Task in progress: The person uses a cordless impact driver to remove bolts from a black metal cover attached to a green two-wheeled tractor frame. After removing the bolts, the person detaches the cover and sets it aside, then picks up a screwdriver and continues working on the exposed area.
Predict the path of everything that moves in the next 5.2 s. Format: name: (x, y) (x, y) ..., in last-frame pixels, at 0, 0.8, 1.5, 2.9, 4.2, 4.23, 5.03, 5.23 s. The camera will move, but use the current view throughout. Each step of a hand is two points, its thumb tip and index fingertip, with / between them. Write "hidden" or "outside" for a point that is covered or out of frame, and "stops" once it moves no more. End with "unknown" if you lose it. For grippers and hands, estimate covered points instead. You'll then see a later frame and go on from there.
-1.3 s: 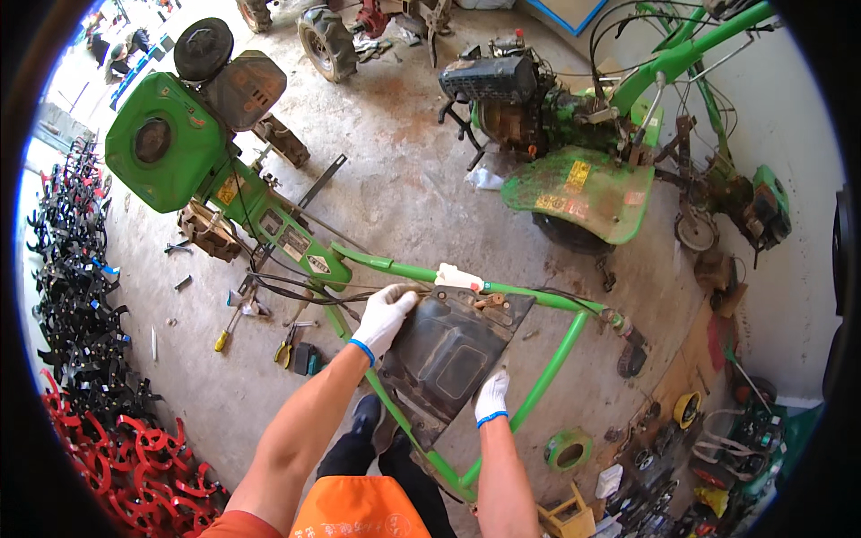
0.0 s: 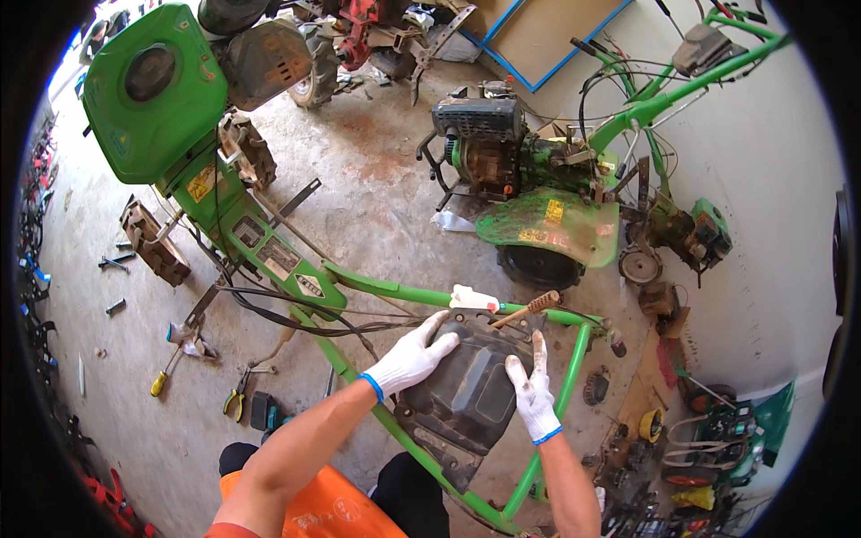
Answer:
black metal cover: (468, 383) (464, 370) (477, 382) (484, 385) (497, 371) (498, 372) (469, 382) (470, 385)
yellow-handled screwdriver: (167, 371) (167, 371) (167, 371) (167, 371) (173, 371) (173, 370) (224, 426) (326, 452)
left hand: (456, 338)/(443, 310) (423, 339)/(418, 308) (412, 356)/(413, 331) (422, 393)/(443, 339) (170, 387)/(164, 381) (169, 387)/(165, 381) (221, 445)/(218, 420) (300, 471)/(314, 439)
right hand: (507, 360)/(539, 332) (526, 333)/(533, 317) (536, 365)/(517, 354) (489, 434)/(510, 409) (494, 413)/(533, 377) (495, 412)/(535, 375) (450, 424)/(488, 369) (448, 423)/(488, 375)

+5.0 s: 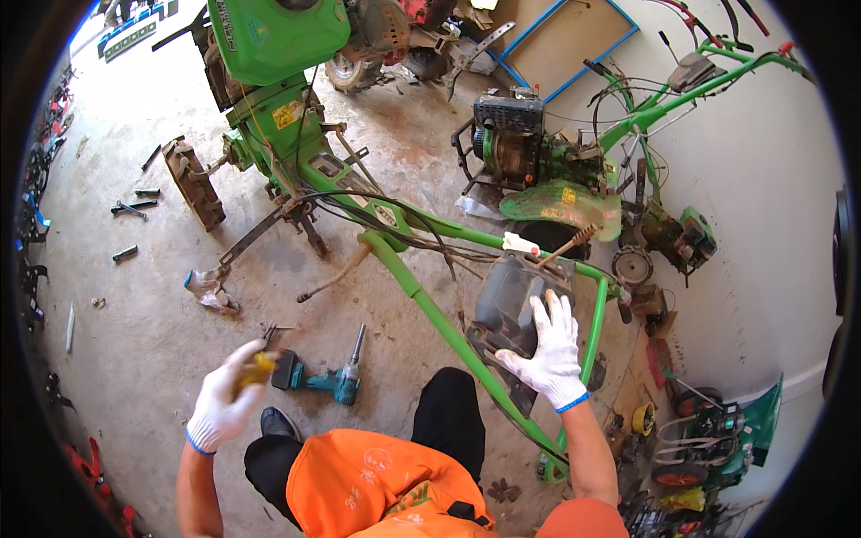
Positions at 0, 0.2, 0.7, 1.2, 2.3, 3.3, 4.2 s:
yellow-handled screwdriver: (261, 363) (416, 368) (430, 350) (413, 354) (392, 350) (395, 356) (389, 356)
left hand: (253, 388)/(253, 358) (368, 394)/(387, 356) (384, 376)/(402, 343) (386, 393)/(395, 355) (409, 398)/(412, 376) (400, 410)/(409, 377) (403, 391)/(410, 360)
right hand: (501, 356)/(536, 299) (500, 354)/(538, 302) (498, 354)/(540, 304) (502, 356)/(536, 309) (491, 363)/(482, 342) (493, 361)/(483, 342) (481, 358)/(477, 343)

